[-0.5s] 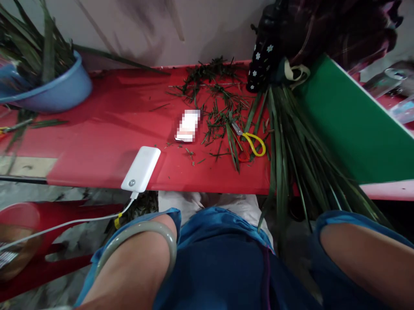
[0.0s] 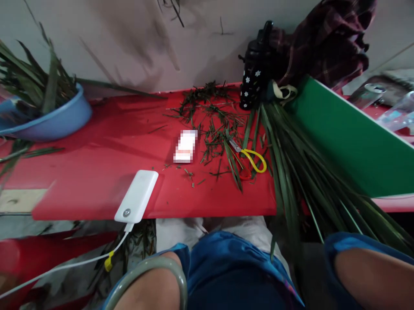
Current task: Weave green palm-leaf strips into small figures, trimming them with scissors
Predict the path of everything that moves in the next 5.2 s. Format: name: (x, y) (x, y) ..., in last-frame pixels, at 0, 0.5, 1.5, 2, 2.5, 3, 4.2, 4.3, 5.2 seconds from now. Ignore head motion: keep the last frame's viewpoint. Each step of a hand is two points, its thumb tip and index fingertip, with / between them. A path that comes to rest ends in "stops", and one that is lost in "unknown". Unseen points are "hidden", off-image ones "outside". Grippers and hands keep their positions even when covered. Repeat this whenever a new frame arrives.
smartphone with lit screen: (186, 146) (186, 146) (186, 146) (184, 146) (197, 149) stops
woven palm-leaf figure: (224, 141) (224, 141) (224, 141) (224, 141) (224, 141) (224, 141) (224, 141) (229, 143) (241, 139)

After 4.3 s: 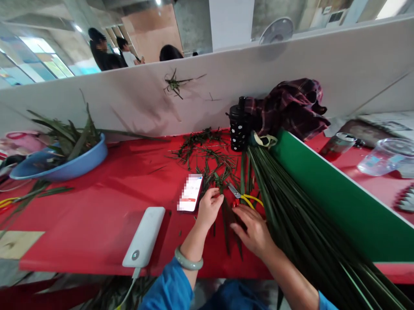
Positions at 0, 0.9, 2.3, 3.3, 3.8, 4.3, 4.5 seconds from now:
woven palm-leaf figure: (221, 186) (229, 184) (229, 190) (224, 189) (224, 190) stops
left hand: (222, 195)/(219, 190) (230, 201)/(232, 188) (227, 196)/(236, 201) (225, 193)/(224, 195) (220, 190)/(219, 197) (228, 195)/(226, 193) (229, 196)/(227, 194)
right hand: (234, 221)/(232, 209) (230, 191)/(228, 194) (229, 198)/(228, 198) (229, 199)/(228, 201) (226, 200)/(225, 203) (230, 200)/(227, 202) (230, 200)/(227, 202)

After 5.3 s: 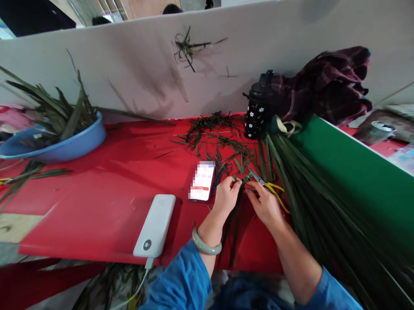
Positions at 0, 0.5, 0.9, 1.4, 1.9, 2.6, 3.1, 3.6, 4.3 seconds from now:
smartphone with lit screen: (202, 181) (202, 181) (202, 181) (202, 181) (204, 179) (193, 172) (190, 176) stops
left hand: (240, 182)/(240, 187) (241, 184)/(242, 189) (249, 186)/(245, 185) (246, 185)/(245, 187) (208, 193)/(196, 174) (198, 185)/(189, 169) (250, 185)/(247, 179) (242, 179)/(239, 180) (227, 174)/(228, 176)
right hand: (247, 191)/(244, 185) (247, 191)/(244, 188) (251, 191)/(246, 185) (250, 190)/(246, 185) (251, 188)/(247, 184) (250, 189)/(246, 184) (251, 189)/(246, 186) (245, 174)/(243, 170) (187, 142)/(187, 140)

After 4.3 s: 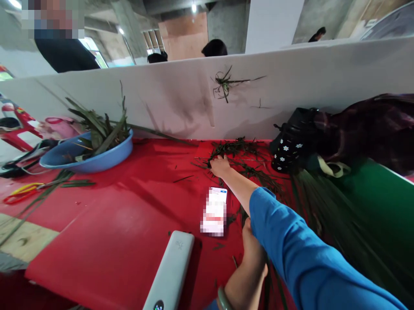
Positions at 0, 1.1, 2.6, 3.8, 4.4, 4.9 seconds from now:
woven palm-leaf figure: hidden (258, 222) (269, 224) (278, 202) (277, 201) (280, 204)
left hand: (262, 217)/(261, 218) (272, 221)/(264, 225) (284, 230)/(274, 233) (281, 210)/(271, 211) stops
right hand: (212, 167)/(211, 163) (220, 160)/(213, 157) (268, 186)/(263, 187) (295, 216)/(284, 212) (289, 212)/(282, 210) (288, 213)/(284, 215)

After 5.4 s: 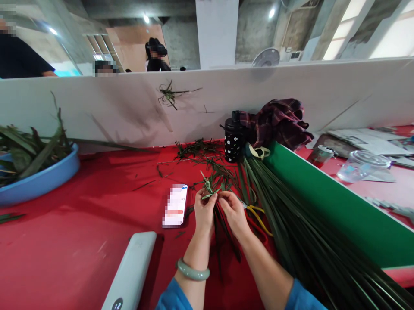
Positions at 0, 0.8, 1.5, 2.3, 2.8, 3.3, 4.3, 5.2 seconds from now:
woven palm-leaf figure: (210, 191) (210, 191) (223, 194) (224, 193) (209, 191) (208, 193) (209, 189) (205, 189)
left hand: (216, 193)/(207, 190) (215, 192)/(214, 189) (225, 197)/(225, 193) (226, 199)/(224, 193) (206, 191)/(204, 189) (206, 191)/(204, 190) (211, 192)/(211, 192) (209, 191)/(209, 191)
right hand: (221, 199)/(219, 194) (215, 205)/(214, 206) (227, 194)/(227, 192) (231, 192)/(229, 193) (218, 202)/(217, 204) (218, 206)/(216, 205) (213, 207)/(215, 213) (215, 207)/(214, 204)

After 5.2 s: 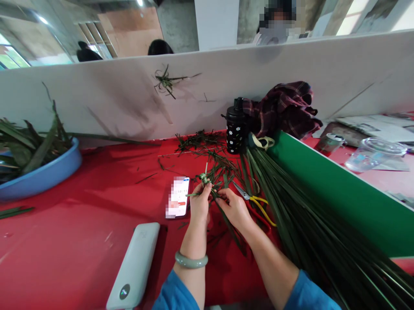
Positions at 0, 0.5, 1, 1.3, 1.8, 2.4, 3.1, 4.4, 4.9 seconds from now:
woven palm-leaf figure: (206, 181) (208, 181) (207, 183) (206, 186) (206, 185) (227, 188) stops
left hand: (210, 183)/(210, 182) (213, 184)/(213, 182) (208, 180)/(208, 181) (200, 181)/(204, 186) (202, 180)/(204, 180) (225, 189)/(224, 187) (228, 190)/(228, 189) stops
right hand: (217, 198)/(215, 196) (221, 199)/(216, 198) (217, 205)/(213, 202) (216, 207)/(211, 205) (215, 207)/(211, 206) (232, 188)/(229, 185) (231, 191)/(227, 185) (230, 191)/(227, 189) (234, 192)/(229, 190)

